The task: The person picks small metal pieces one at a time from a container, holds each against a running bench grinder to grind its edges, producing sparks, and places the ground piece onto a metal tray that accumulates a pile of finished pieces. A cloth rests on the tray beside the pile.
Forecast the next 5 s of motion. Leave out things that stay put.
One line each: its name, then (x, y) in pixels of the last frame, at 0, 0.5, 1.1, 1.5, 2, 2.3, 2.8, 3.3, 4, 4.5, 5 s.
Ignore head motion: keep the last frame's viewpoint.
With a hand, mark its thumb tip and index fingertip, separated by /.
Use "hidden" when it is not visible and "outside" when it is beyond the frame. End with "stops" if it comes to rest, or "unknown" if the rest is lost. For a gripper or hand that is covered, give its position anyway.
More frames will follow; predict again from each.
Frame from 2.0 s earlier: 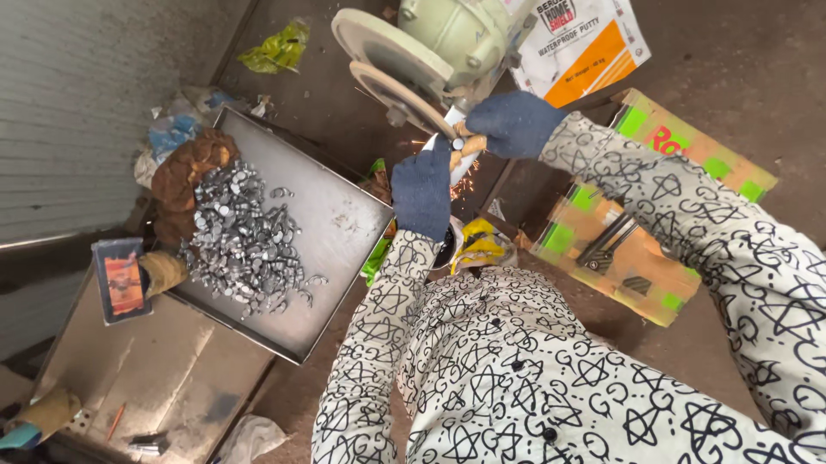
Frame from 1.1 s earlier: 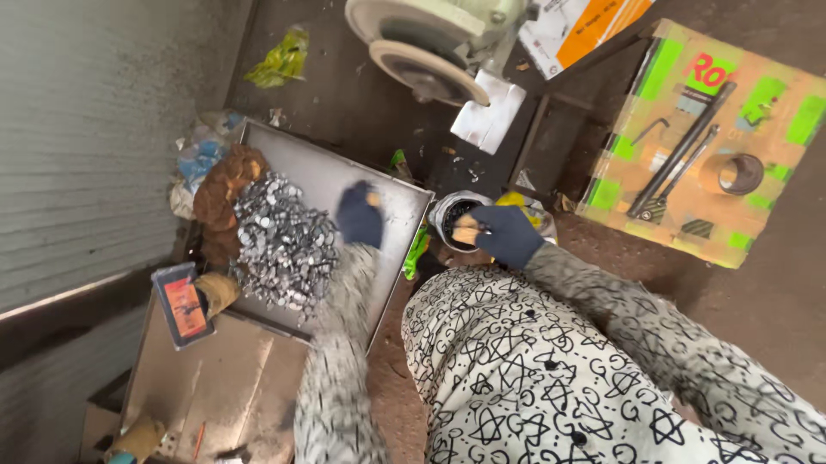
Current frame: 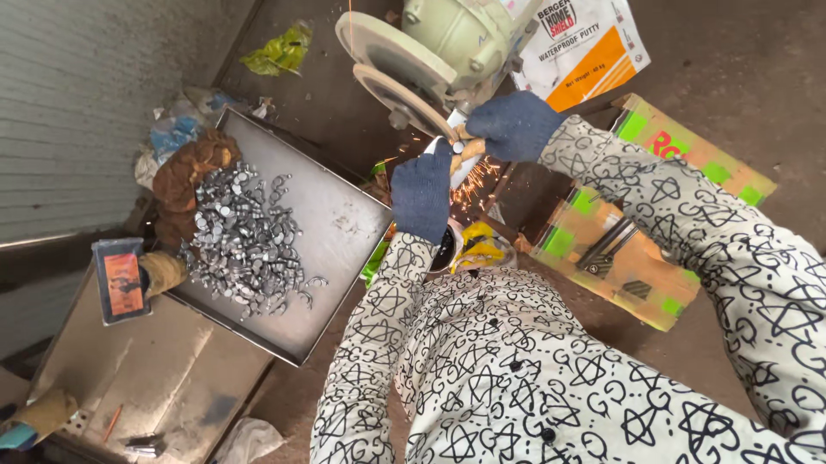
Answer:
small metal piece: hidden hidden (432, 191) (460, 145) (455, 145) (481, 188) hidden hidden hidden hidden hidden
small metal piece: hidden hidden hidden hidden hidden hidden (451, 287) (447, 200) (459, 145) (457, 147) (463, 223)
left hand: (446, 167)/(442, 146) (384, 193)/(373, 154) (432, 206)/(430, 180) (437, 159)/(433, 147) (439, 166)/(438, 145) (465, 206)/(461, 186) (307, 204)/(288, 192) (433, 203)/(440, 161) (436, 155)/(430, 144) (442, 170)/(440, 146) (457, 211)/(457, 200)
right hand: (473, 147)/(462, 133) (476, 216)/(459, 225) (431, 213)/(437, 212) (460, 162)/(476, 142) (465, 153)/(461, 132) (500, 169)/(496, 156) (496, 254)/(437, 251) (445, 220)/(449, 195) (464, 163)/(472, 146) (472, 157)/(464, 134) (483, 195)/(472, 209)

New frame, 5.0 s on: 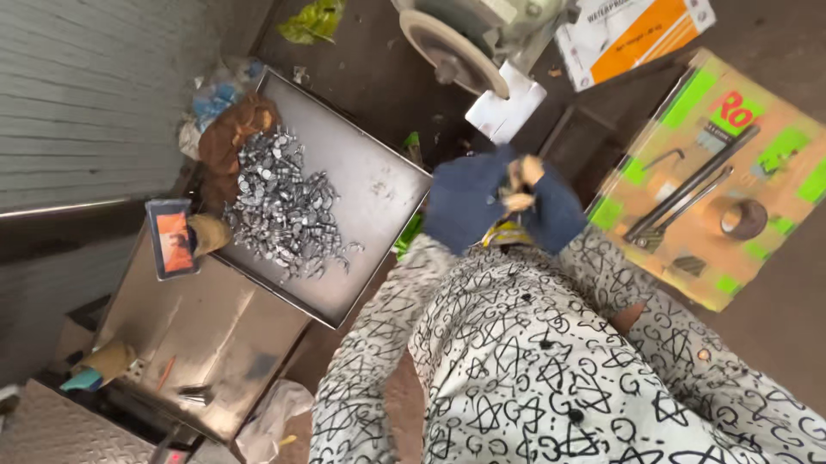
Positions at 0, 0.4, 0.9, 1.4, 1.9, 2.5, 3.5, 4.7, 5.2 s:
small metal piece: hidden hidden (510, 107) (506, 107) (511, 121) (483, 232) hidden hidden hidden
small metal piece: hidden hidden hidden hidden hidden hidden (490, 175) (501, 105) hidden
left hand: (502, 174)/(503, 162) (339, 163)/(336, 139) (491, 114)/(485, 100) (482, 132)/(480, 105) (489, 147)/(493, 123) (458, 238)/(458, 221) (473, 196)/(485, 167) (482, 128)/(482, 113) (343, 168)/(326, 148)
right hand: (530, 158)/(516, 174) (462, 213)/(457, 214) (511, 121)/(525, 103) (526, 114)/(513, 94) (518, 133)/(526, 110) (493, 243)/(493, 211) (481, 197)/(488, 184) (517, 110)/(512, 88) (491, 213)/(500, 210)

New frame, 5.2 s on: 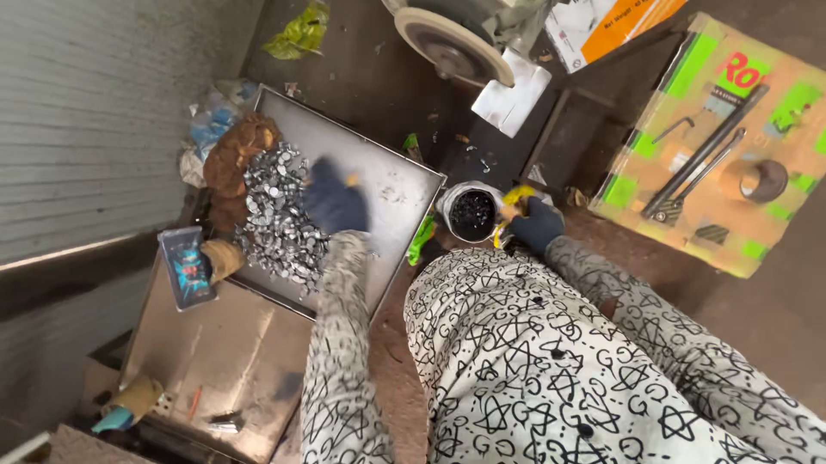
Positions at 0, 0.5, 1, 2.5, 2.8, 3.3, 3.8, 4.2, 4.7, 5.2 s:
small metal piece: hidden (500, 141) (511, 90) hidden hidden hidden hidden hidden hidden hidden
small metal piece: hidden hidden hidden (512, 238) (510, 198) (510, 94) (507, 91) (502, 90) hidden hidden
left hand: (349, 176)/(330, 158) (491, 143)/(499, 109) (498, 101)/(483, 100) (329, 162)/(322, 150) (449, 190)/(445, 175) (497, 115)/(482, 96) (486, 119)/(475, 87) (489, 113)/(485, 94) (467, 196)/(459, 197) (380, 171)/(368, 150)
right hand: (502, 204)/(511, 200) (502, 165)/(505, 136) (516, 104)/(527, 87) (595, 218)/(497, 207) (485, 209)/(483, 180) (518, 111)/(521, 90) (517, 104)/(518, 82) (522, 88)/(527, 69) (520, 185)/(508, 197) (474, 214)/(483, 196)

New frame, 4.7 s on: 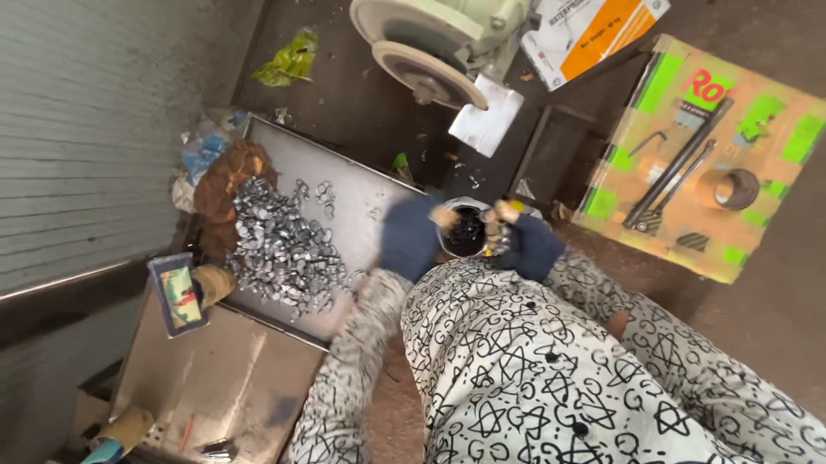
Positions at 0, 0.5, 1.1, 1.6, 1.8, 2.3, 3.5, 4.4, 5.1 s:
small metal piece: hidden hidden (489, 117) (483, 116) (481, 119) (505, 158) hidden hidden hidden
small metal piece: hidden hidden hidden hidden hidden hidden (522, 193) (482, 115) (483, 114)
left hand: (451, 214)/(444, 215) (366, 193)/(355, 172) (473, 133)/(461, 118) (460, 139)/(451, 112) (467, 143)/(461, 117) (491, 182)/(489, 160) (452, 207)/(439, 188) (470, 133)/(458, 110) (462, 136)/(456, 118)
right hand: (502, 202)/(491, 214) (460, 231)/(469, 213) (494, 133)/(497, 112) (495, 131)/(496, 108) (506, 117)/(495, 107) (515, 181)/(508, 152) (536, 200)/(514, 203) (487, 135)/(495, 118) (501, 121)/(493, 103)

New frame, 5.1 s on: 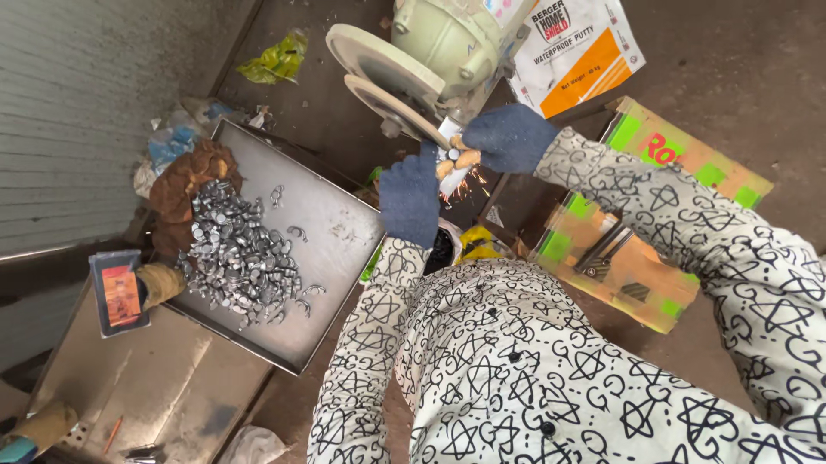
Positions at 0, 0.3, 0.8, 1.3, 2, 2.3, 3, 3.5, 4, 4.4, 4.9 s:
small metal piece: hidden hidden (477, 270) (425, 196) (452, 153) (451, 152) (449, 263) hidden hidden hidden hidden
small metal piece: hidden hidden hidden hidden hidden hidden hidden (469, 281) (433, 230) (453, 156) (453, 153)
left hand: (431, 171)/(427, 153) (435, 169)/(433, 157) (347, 221)/(342, 189) (433, 210)/(428, 194) (430, 173)/(423, 145) (440, 172)/(436, 147) (437, 265)/(432, 247) (333, 187)/(324, 169) (420, 247)/(424, 218) (433, 168)/(430, 146) (431, 168)/(426, 149)
right hand: (468, 162)/(463, 144) (463, 160)/(457, 140) (461, 237)/(454, 243) (432, 222)/(443, 210) (459, 170)/(462, 150) (467, 156)/(460, 139) (460, 272)/(459, 249) (469, 252)/(458, 252) (429, 271)/(417, 239) (454, 171)/(459, 147) (461, 175)/(467, 154)

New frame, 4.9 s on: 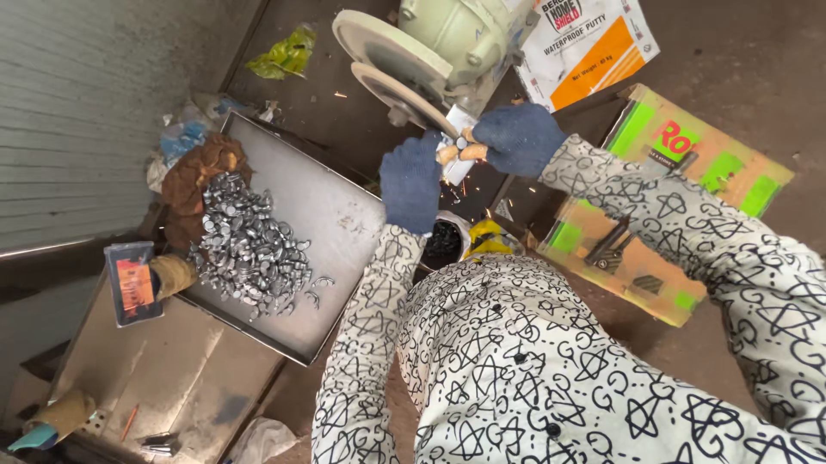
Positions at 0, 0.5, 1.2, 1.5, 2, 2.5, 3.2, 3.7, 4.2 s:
brown cloth: (195, 182) (195, 182) (220, 158) (225, 165) (248, 189) (274, 176) (266, 204) (210, 262) (258, 183)
left hand: (438, 159)/(433, 139) (439, 162)/(440, 146) (211, 164)/(181, 157) (237, 199)/(229, 196) (279, 216)/(274, 198) (303, 179)/(284, 158) (277, 223)/(252, 213) (171, 310)/(146, 287) (298, 200)/(247, 165)
right hand: (469, 165)/(474, 144) (467, 152)/(462, 128) (484, 241)/(494, 233) (476, 251)/(482, 249) (458, 245)/(465, 233) (469, 242)/(476, 233) (465, 252)/(470, 245) (464, 242)/(468, 234) (461, 242)/(465, 233)

